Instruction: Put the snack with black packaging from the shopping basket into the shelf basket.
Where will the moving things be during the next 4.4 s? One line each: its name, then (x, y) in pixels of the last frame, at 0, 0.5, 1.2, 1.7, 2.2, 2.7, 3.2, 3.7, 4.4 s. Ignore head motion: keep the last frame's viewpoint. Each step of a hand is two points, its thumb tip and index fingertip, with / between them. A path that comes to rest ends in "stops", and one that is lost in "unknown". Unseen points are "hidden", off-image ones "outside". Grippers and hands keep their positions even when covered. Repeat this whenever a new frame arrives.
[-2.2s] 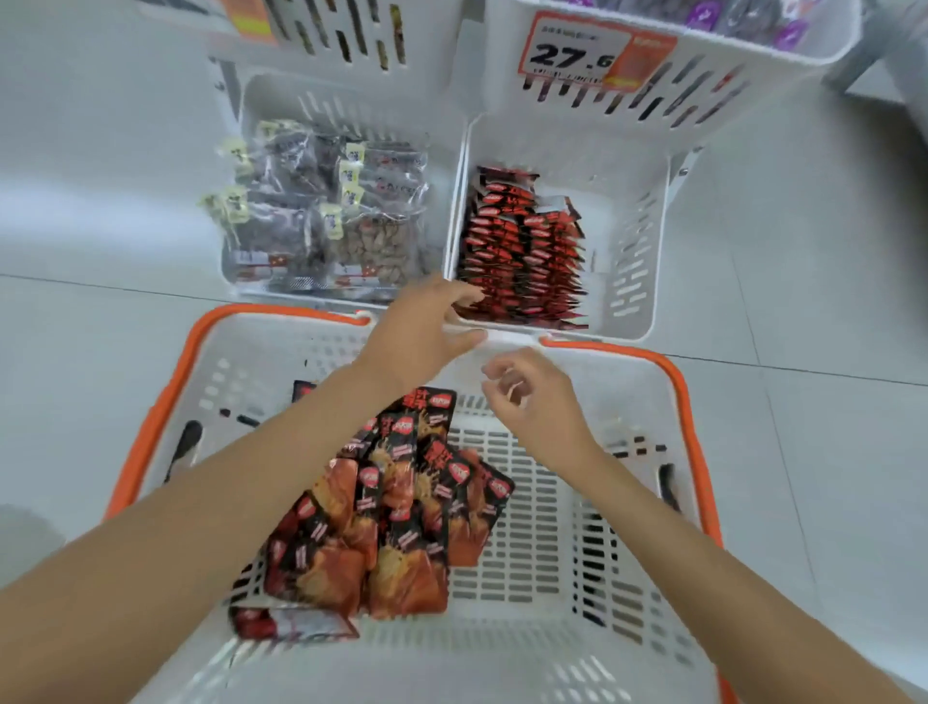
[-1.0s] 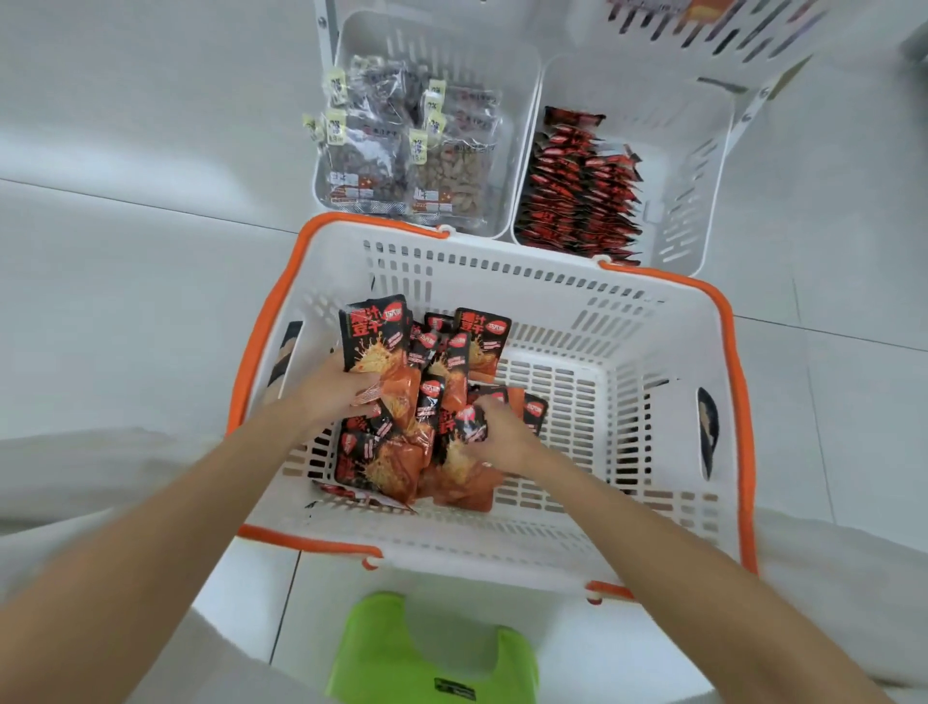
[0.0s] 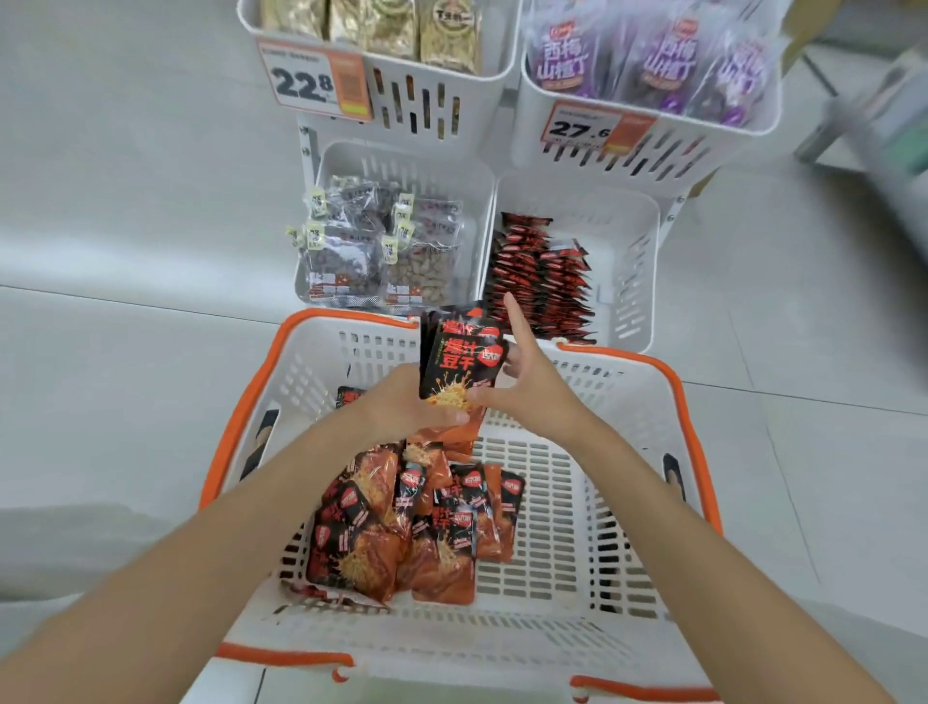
bunch of black and orange snack packets: (460, 370) (574, 263) (565, 237) stops
bunch of black and orange snack packets: hidden hidden hidden hidden hidden (446, 416) (368, 428) (408, 380) (436, 373)
left hand: (469, 415)/(470, 391) (557, 309)/(550, 243) (541, 286)/(512, 218) (495, 342)/(497, 320) (393, 458)/(392, 428) (461, 442)/(449, 434) (381, 418)/(355, 421) (422, 373)/(394, 381) (418, 349)/(448, 389)
right hand: (464, 396)/(510, 295) (579, 285)/(582, 260) (549, 250)/(565, 224) (521, 386)/(519, 376) (498, 491)/(507, 483) (506, 415)/(496, 374) (498, 496)/(496, 468) (529, 393)/(523, 387) (479, 418)/(495, 410)

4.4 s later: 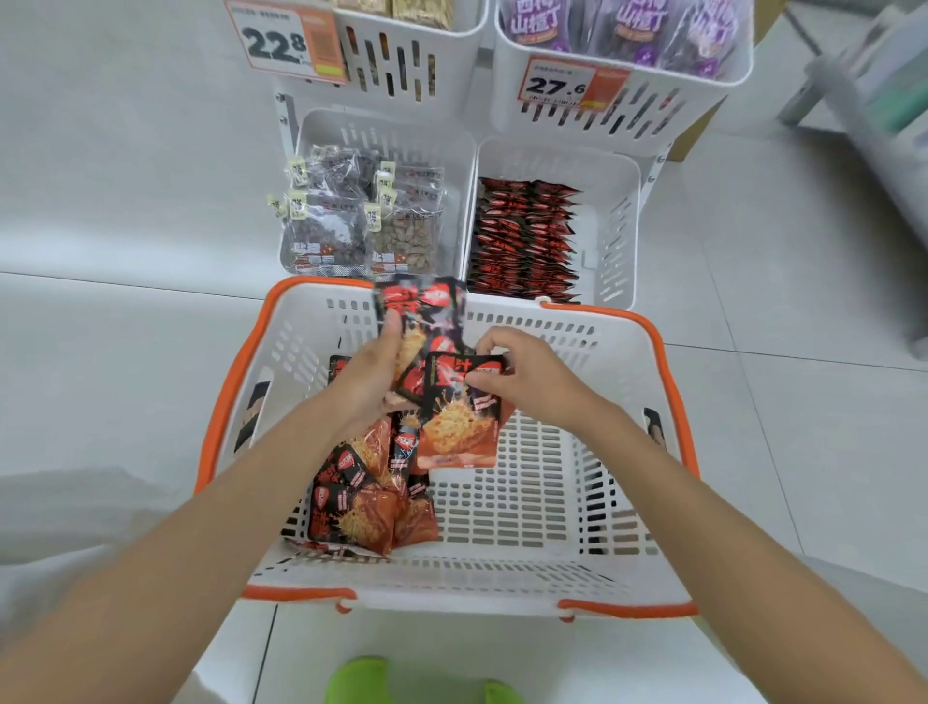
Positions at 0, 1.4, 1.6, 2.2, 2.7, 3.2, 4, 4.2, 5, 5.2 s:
bunch of black and orange snack packets: (422, 334) (587, 253) (621, 248) (594, 276) (585, 283) (585, 283) (584, 292) stops
left hand: (403, 310)/(434, 350) (563, 297)/(565, 225) (541, 305)/(543, 238) (537, 306)/(540, 241) (538, 306)/(539, 242) (536, 308)/(538, 241) (536, 310)/(541, 246) (535, 288)/(537, 243) (362, 407)/(357, 373) (411, 397)/(391, 359)
right hand: (465, 375)/(480, 367) (586, 263)/(598, 243) (623, 259)/(636, 242) (602, 282)/(596, 273) (565, 298)/(568, 288) (577, 299)/(576, 283) (570, 307)/(570, 290) (572, 278)/(578, 242) (421, 431)/(426, 414) (449, 379)/(446, 376)

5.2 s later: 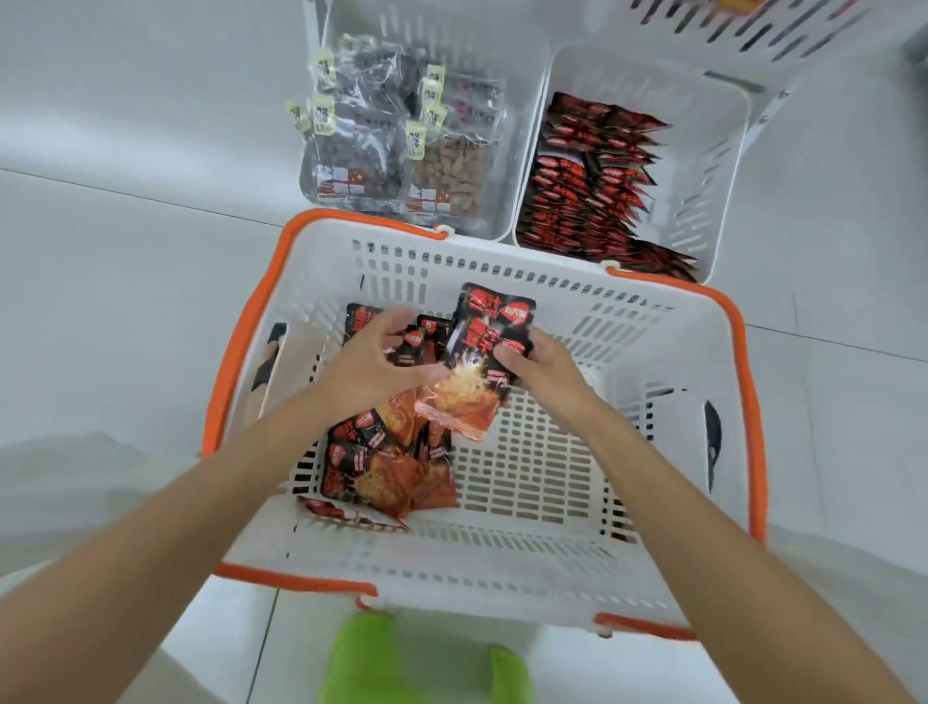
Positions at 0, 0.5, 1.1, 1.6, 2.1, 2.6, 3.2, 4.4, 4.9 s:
bunch of black and orange snack packets: (473, 363) (368, 339) (452, 368) (376, 348) (476, 356) (467, 323) (478, 323) (559, 346) (729, 192)
left hand: (447, 370)/(425, 320) (377, 366)/(371, 351) (459, 398)/(443, 361) (398, 367)/(369, 346) (480, 373)/(463, 349) (478, 339)/(445, 324) (505, 350)/(477, 302) (555, 399)/(565, 314) (673, 238)/(670, 115)
right hand: (490, 350)/(487, 346) (414, 453)/(438, 414) (477, 345)/(488, 326) (521, 342)/(517, 336) (570, 367)/(559, 374) (501, 374)/(505, 333) (521, 310)/(514, 319) (549, 361)/(611, 223) (745, 214)/(775, 171)

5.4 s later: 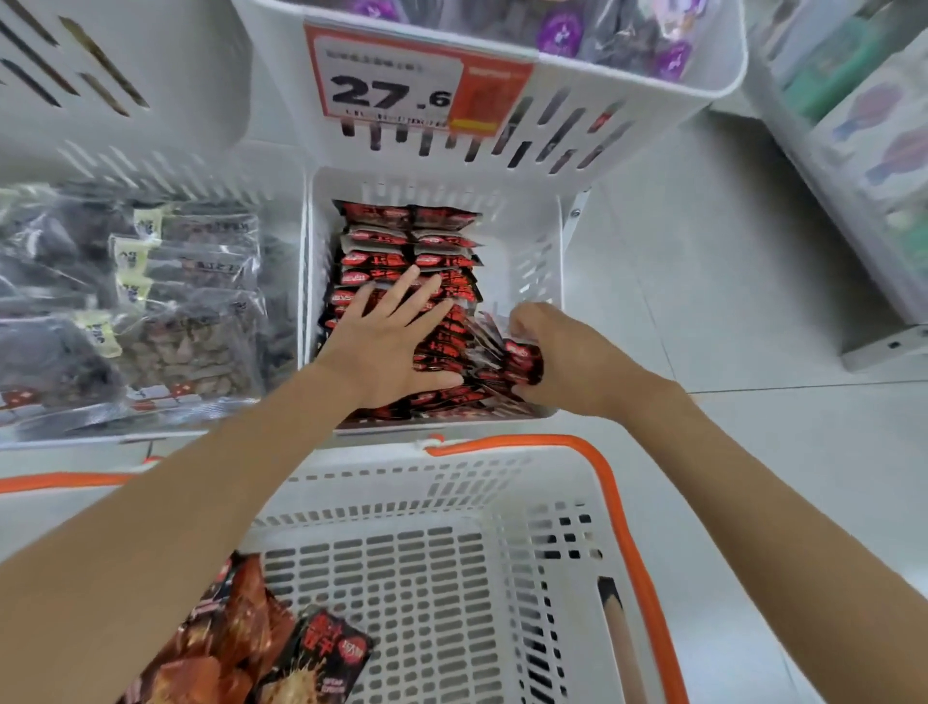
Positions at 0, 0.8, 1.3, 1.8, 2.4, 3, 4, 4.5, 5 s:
bunch of black and orange snack packets: (508, 357) (496, 334) (497, 329) (508, 339) (508, 339) (508, 339) (508, 339) (508, 339) hidden
bunch of black and orange snack packets: hidden hidden hidden hidden outside outside (288, 593) (530, 277) (491, 276)
left hand: (462, 375)/(453, 291) (457, 379)/(445, 293) (441, 359)/(430, 285) (117, 661)/(117, 604) outside/(75, 703) outside/(8, 627) (303, 615)/(317, 488) (439, 357)/(420, 263) (439, 353)/(413, 257)
right hand: (520, 386)/(508, 336) (467, 364)/(482, 301) (463, 350)/(487, 291) (291, 690)/(346, 567) outside/(101, 686) outside (282, 627)/(303, 413) (527, 292)/(539, 278) (458, 298)/(490, 279)

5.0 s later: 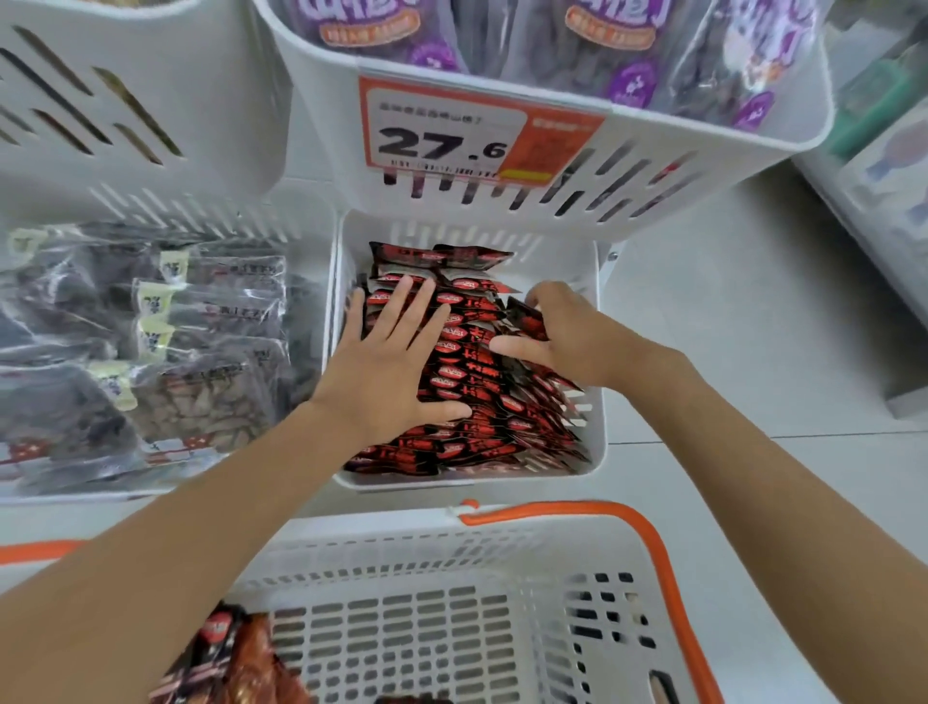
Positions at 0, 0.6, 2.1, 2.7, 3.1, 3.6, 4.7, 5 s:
bunch of black and orange snack packets: (526, 321) (525, 337) (515, 374) (515, 374) (515, 374) (515, 374) hidden hidden
bunch of black and orange snack packets: hidden hidden outside outside outside outside (494, 486) (577, 298)
left hand: (470, 404)/(443, 299) (471, 405)/(443, 297) outside outside/(58, 696) outside/(62, 702) outside/(93, 690) (463, 548)/(455, 400) (469, 355)/(444, 247)
right hand: (490, 343)/(523, 322) (508, 347)/(514, 325) outside outside outside/(261, 655) (380, 674)/(371, 666) (506, 521)/(495, 487) (601, 316)/(606, 281)

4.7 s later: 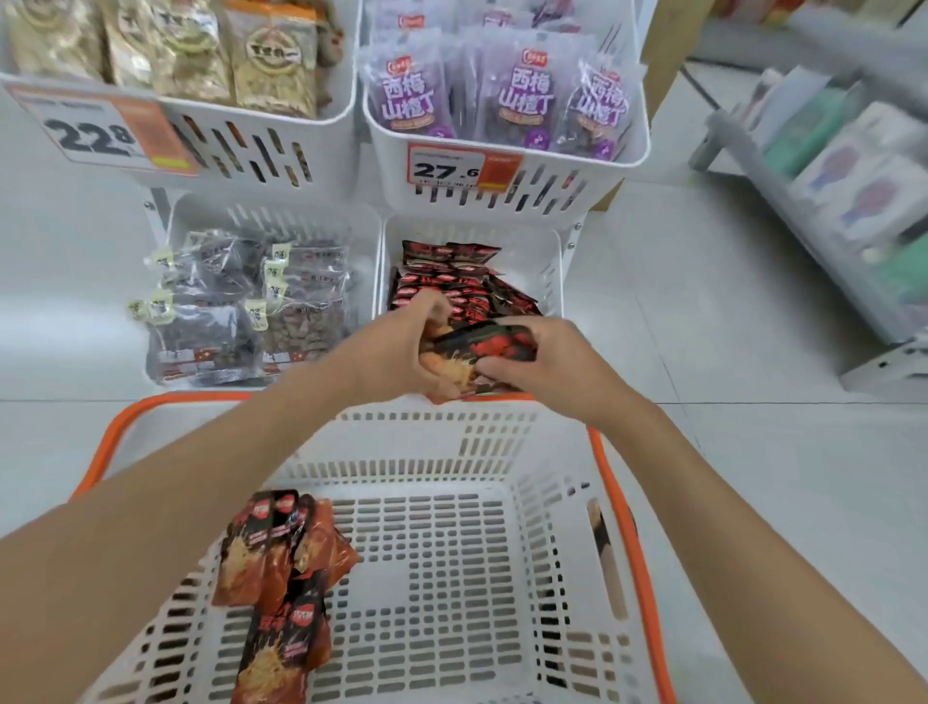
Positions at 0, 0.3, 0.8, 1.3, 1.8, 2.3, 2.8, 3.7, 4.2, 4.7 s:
bunch of black and orange snack packets: (476, 354) (538, 269) (505, 272) (521, 273) stops
bunch of black and orange snack packets: hidden hidden hidden hidden hidden (281, 542) (217, 534) (332, 507) (420, 381) (420, 297)
left hand: (460, 396)/(456, 317) (468, 311)/(451, 241) (464, 305)/(454, 253) (381, 379)/(380, 336) (230, 567)/(208, 510) (274, 580)/(273, 562) (220, 550)/(234, 529) (331, 547)/(339, 508) (387, 339)/(400, 345) (401, 361)/(381, 293)
right hand: (480, 365)/(473, 344) (552, 278)/(556, 257) (480, 273)/(506, 251) (422, 396)/(417, 366) (268, 660)/(311, 558) (311, 547)/(303, 506) (406, 522)/(409, 500) (369, 474)/(364, 483) (423, 367)/(431, 349) (405, 310)/(453, 266)

